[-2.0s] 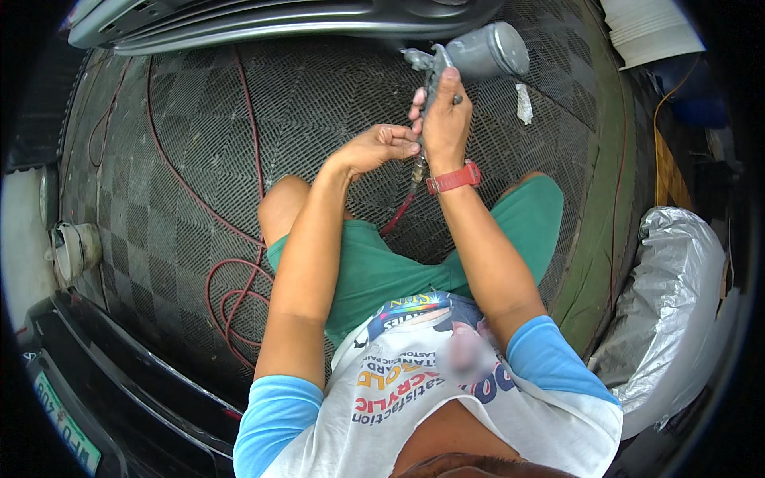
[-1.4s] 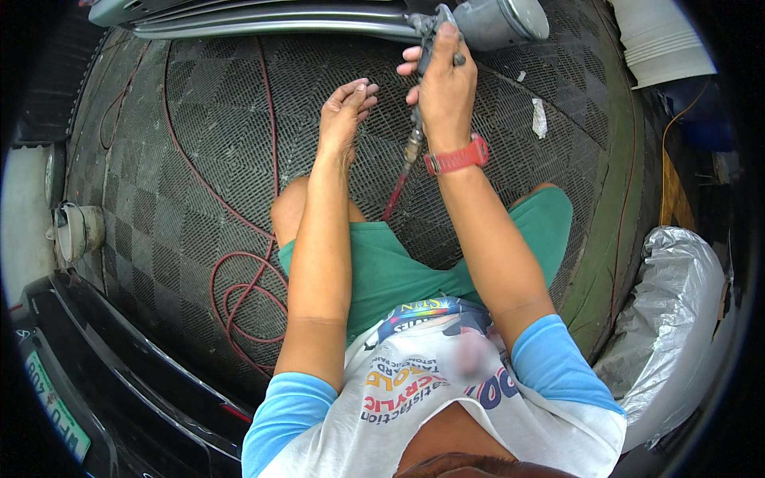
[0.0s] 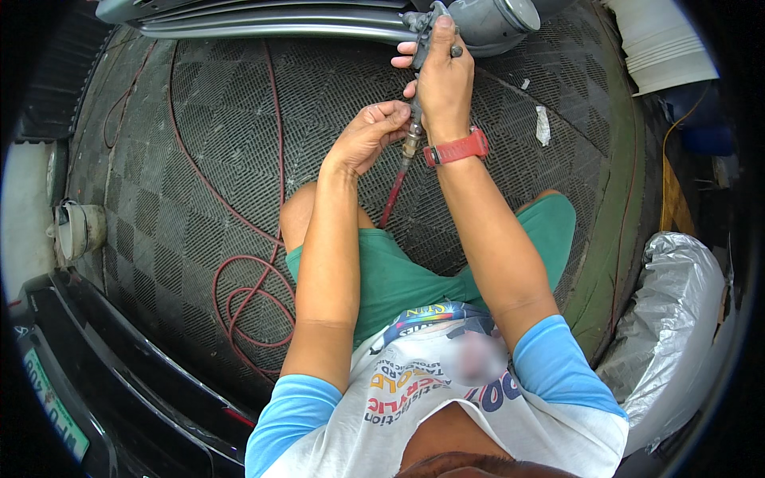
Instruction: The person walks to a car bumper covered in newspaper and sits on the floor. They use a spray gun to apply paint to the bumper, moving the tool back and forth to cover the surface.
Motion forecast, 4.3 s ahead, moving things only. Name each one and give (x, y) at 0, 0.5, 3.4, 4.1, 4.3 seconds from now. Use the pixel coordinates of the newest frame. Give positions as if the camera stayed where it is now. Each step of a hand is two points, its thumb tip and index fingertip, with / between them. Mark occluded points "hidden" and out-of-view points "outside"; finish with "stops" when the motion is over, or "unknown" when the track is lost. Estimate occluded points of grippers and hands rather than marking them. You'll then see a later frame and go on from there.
gray paint spray gun with cup: (445, 30) (410, 25) (555, 103) (559, 98) (574, 79)
left hand: (405, 106)/(414, 115) (392, 108)/(398, 115) (211, 459)/(56, 331) (369, 254)/(322, 220) (362, 283)/(309, 253)
right hand: (448, 19)/(417, 30) (429, 13)/(394, 32) (560, 104)/(532, 103) (567, 104)/(535, 102) (579, 83)/(554, 79)

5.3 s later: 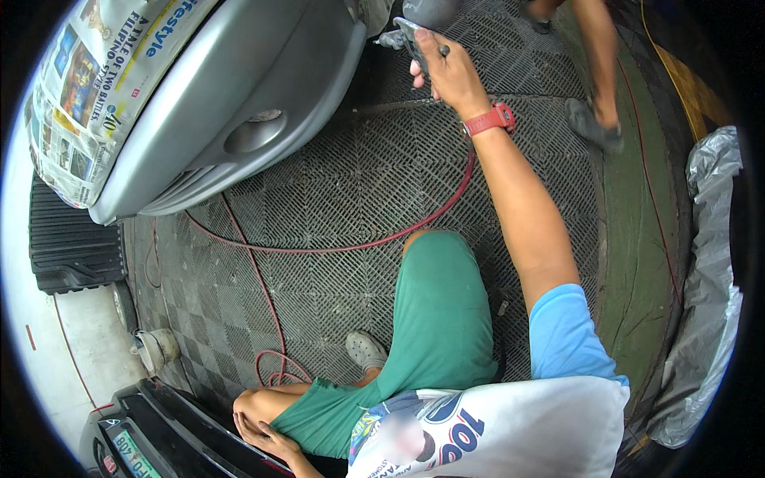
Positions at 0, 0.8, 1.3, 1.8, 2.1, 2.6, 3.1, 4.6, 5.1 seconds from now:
gray paint spray gun with cup: (417, 30) outside outside outside outside hidden hidden outside outside
right hand: (417, 29)/(405, 35) outside outside unknown

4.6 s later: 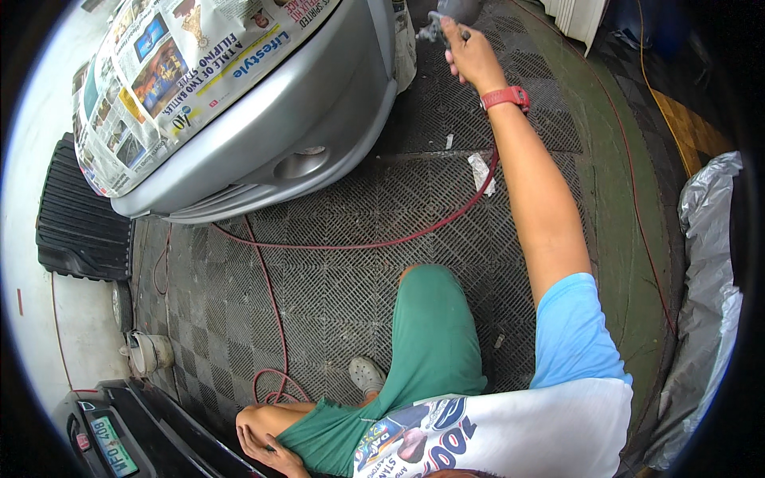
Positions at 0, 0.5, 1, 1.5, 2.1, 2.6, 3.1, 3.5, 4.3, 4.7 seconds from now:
gray paint spray gun with cup: (447, 22) (454, 58) (449, 62) (426, 149) (432, 158) (458, 88) (398, 167) (440, 88) (379, 154) (446, 65)
right hand: (439, 23)/(439, 37) (439, 65)/(436, 74) (436, 67)/(431, 76) (424, 164)/(416, 162) (429, 171)/(418, 166) (451, 94)/(444, 97) (400, 191)/(389, 179) (437, 99)/(427, 108) (381, 178)/(376, 170) (433, 79)/(427, 84)

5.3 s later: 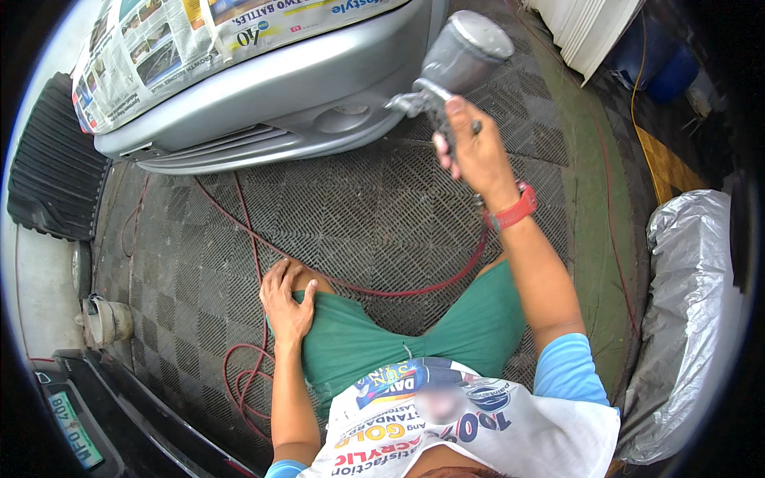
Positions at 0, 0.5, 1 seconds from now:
gray paint spray gun with cup: (445, 84) (514, 8) (500, 1)
right hand: (453, 98)/(427, 108) (510, 4)/(495, 24) outside/(481, 18)

